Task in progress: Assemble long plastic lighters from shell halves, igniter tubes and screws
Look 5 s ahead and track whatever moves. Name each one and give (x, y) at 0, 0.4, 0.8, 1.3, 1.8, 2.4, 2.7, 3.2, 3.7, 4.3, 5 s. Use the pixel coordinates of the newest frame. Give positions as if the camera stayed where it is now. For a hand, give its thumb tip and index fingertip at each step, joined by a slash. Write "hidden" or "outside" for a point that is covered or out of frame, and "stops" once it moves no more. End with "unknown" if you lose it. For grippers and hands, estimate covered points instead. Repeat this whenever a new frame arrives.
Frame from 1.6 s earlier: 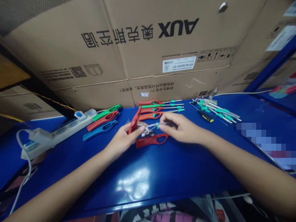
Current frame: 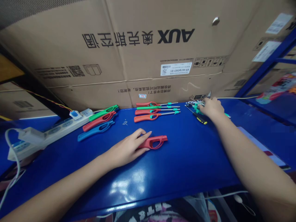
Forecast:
red lighter shell half: (154, 142) (152, 146) (125, 151) (97, 127) (98, 127) (95, 129) stops
red lighter shell half: (154, 144) (154, 147) (126, 152) (98, 129) (100, 129) hidden hidden hidden hidden hidden hidden
orange lighter shell half: (147, 117) (147, 117) (147, 121) (149, 135) (148, 142) (145, 141) (147, 143) (146, 145) (150, 144) (153, 143) (150, 142)
metal igniter tube with teal trigger: (169, 113) (169, 113) (168, 123) (171, 132) hidden hidden hidden (185, 134) (190, 136) (195, 139) hidden
left hand: (147, 148)/(154, 133) (148, 149)/(153, 142) (112, 155)/(122, 150) (99, 134)/(94, 129) (101, 132)/(97, 126) (152, 151)/(154, 136) (150, 147)/(154, 139) (151, 147)/(154, 139) (152, 148)/(154, 140) (151, 148)/(155, 140) (151, 148)/(152, 141)
right hand: (198, 105)/(203, 102) (177, 110)/(176, 103) (167, 123)/(163, 124) (164, 142)/(163, 133) (164, 144)/(162, 138) (159, 148)/(161, 139) (161, 150)/(162, 141) (162, 146)/(162, 141) (163, 147)/(162, 141) (163, 148)/(162, 142) (157, 150)/(156, 142)

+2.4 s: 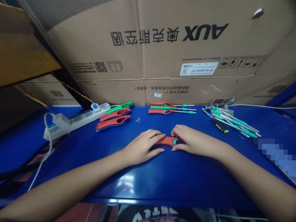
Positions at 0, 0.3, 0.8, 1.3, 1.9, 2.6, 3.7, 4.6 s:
orange lighter shell half: (166, 141) (167, 144) (167, 143) (167, 144) (168, 144) (166, 143) (143, 123) (133, 111)
orange lighter shell half: hidden hidden hidden hidden hidden (168, 147) (160, 143) (160, 143)
metal igniter tube with teal trigger: hidden hidden (204, 140) (210, 143) (216, 148) hidden (175, 134) (181, 122)
left hand: (164, 151)/(168, 137) (162, 147)/(167, 140) (164, 147)/(167, 140) (164, 148)/(167, 141) (164, 149)/(168, 141) (163, 148)/(164, 141) (151, 130)/(150, 124) (147, 119)/(144, 119)
right hand: (172, 149)/(174, 141) (173, 152)/(175, 143) (175, 148)/(175, 143) (175, 149)/(175, 144) (175, 151)/(174, 144) (169, 151)/(169, 143) (172, 134)/(172, 139) (179, 124)/(179, 130)

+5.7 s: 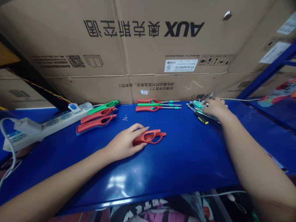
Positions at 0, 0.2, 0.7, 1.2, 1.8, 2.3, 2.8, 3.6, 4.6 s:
orange lighter shell half: (147, 136) (149, 136) (147, 138) (114, 144) (97, 132) (93, 135) stops
orange lighter shell half: (153, 139) (153, 139) (150, 141) (116, 146) (98, 134) hidden hidden hidden hidden
red lighter shell half: (148, 109) (148, 109) (152, 112) (158, 133) (154, 145) (154, 146) (152, 138) (142, 136) (128, 125)
metal igniter tube with teal trigger: (170, 108) (170, 108) (171, 117) (178, 130) hidden hidden (176, 138) (161, 130) (168, 115)
left hand: (145, 143)/(151, 129) (145, 141)/(153, 129) (146, 145)/(150, 133) (103, 150)/(115, 144) (96, 135)/(98, 129) (154, 157)/(156, 140) (151, 144)/(152, 136) (144, 142)/(145, 136) (137, 128)/(133, 129)
right hand: (203, 107)/(204, 104) (186, 107)/(185, 100) (171, 117)/(168, 116) (167, 140)/(167, 130) (163, 151)/(162, 139) (159, 154)/(160, 142) (160, 145)/(162, 137) (160, 132)/(157, 132) (167, 116)/(169, 121)

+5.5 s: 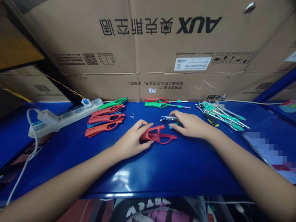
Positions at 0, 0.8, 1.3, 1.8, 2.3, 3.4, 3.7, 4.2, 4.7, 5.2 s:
red lighter shell half: (151, 132) (160, 137) (156, 135) (153, 135) (154, 135) (153, 133) (153, 135) (155, 136) (141, 133) (106, 125)
dark red lighter shell half: (161, 139) (162, 139) (157, 137) (153, 137) (154, 137) (154, 137) (154, 137) (155, 138) (141, 135) (106, 128)
metal igniter tube with teal trigger: (174, 118) (211, 104) hidden hidden hidden hidden hidden hidden hidden hidden
left hand: (152, 141)/(156, 124) (154, 141)/(159, 130) (152, 140)/(155, 131) (152, 140)/(154, 131) (152, 141)/(154, 131) (151, 141)/(153, 129) (150, 141)/(153, 131) (149, 141)/(153, 132) (135, 136)/(139, 131) (105, 129)/(105, 124)
right hand: (171, 124)/(170, 118) (206, 105)/(212, 101) (165, 138)/(164, 131) (162, 138)/(160, 134) (164, 140)/(166, 138) (164, 133)/(162, 132) (162, 142)/(165, 136) (164, 141)/(162, 135) (160, 141)/(155, 127) (162, 129)/(159, 119)

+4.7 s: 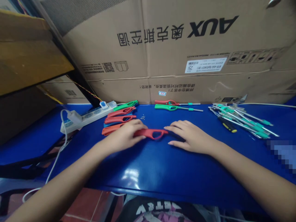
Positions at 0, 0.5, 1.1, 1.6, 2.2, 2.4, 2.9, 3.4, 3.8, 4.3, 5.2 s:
red lighter shell half: (151, 134) (120, 125) (119, 125) (118, 126) (116, 128) stops
dark red lighter shell half: (151, 136) (120, 127) (120, 127) hidden hidden hidden hidden hidden hidden hidden hidden
green lighter shell half: (166, 107) (166, 107) (166, 107) (168, 130) (169, 145) (169, 143) (166, 134) (163, 126) (149, 117) (157, 134) (149, 117)
metal igniter tube with teal trigger: (191, 109) (191, 109) (191, 109) (188, 129) (202, 136) (209, 139) (186, 131) (179, 132) (179, 132) (180, 130) (187, 122)
left hand: (145, 136)/(149, 132) (119, 129)/(119, 124) (122, 129)/(123, 119) (138, 136)/(140, 121) (167, 150)/(169, 143) (168, 150)/(169, 142) (166, 140)/(167, 134) (162, 132)/(162, 128) (155, 125)/(152, 120) (160, 138)/(159, 138) (160, 125)/(158, 127)
right hand: (169, 144)/(164, 129) (172, 131)/(169, 122) (181, 116)/(180, 109) (189, 130)/(185, 130) (175, 156)/(178, 142) (171, 153)/(176, 142) (177, 133)/(177, 135) (175, 133)/(174, 136) (178, 132)/(177, 137) (178, 130)/(179, 135) (184, 120)/(185, 128)

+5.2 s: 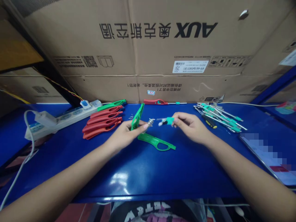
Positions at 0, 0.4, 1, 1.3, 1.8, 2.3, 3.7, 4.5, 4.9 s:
green lighter shell half: (137, 117) (145, 126) (159, 136) (157, 140) (157, 143) (119, 105) (112, 105) stops
green lighter shell half: (156, 142) (156, 142) (156, 142) (161, 146) (158, 147) (120, 107) hidden hidden hidden
metal igniter tube with teal trigger: (175, 121) (161, 139) (204, 113) (217, 106) hidden hidden hidden hidden hidden
red lighter shell half: (155, 102) (155, 102) (155, 102) (155, 102) (154, 101) (150, 124) (154, 135) (146, 130) (147, 133)
metal igniter tube with teal trigger: (178, 103) (178, 103) (178, 103) (178, 103) (178, 102) (178, 116) (174, 129) stops
left hand: (149, 125)/(147, 127) (159, 134)/(158, 135) (154, 140)/(160, 133) (154, 144)/(158, 137) (146, 149)/(153, 142) (119, 114)/(121, 109) (154, 143)/(156, 134) (150, 141)/(147, 134) (147, 138)/(145, 140)
right hand: (172, 119)/(173, 126) (158, 138)/(159, 145) unknown

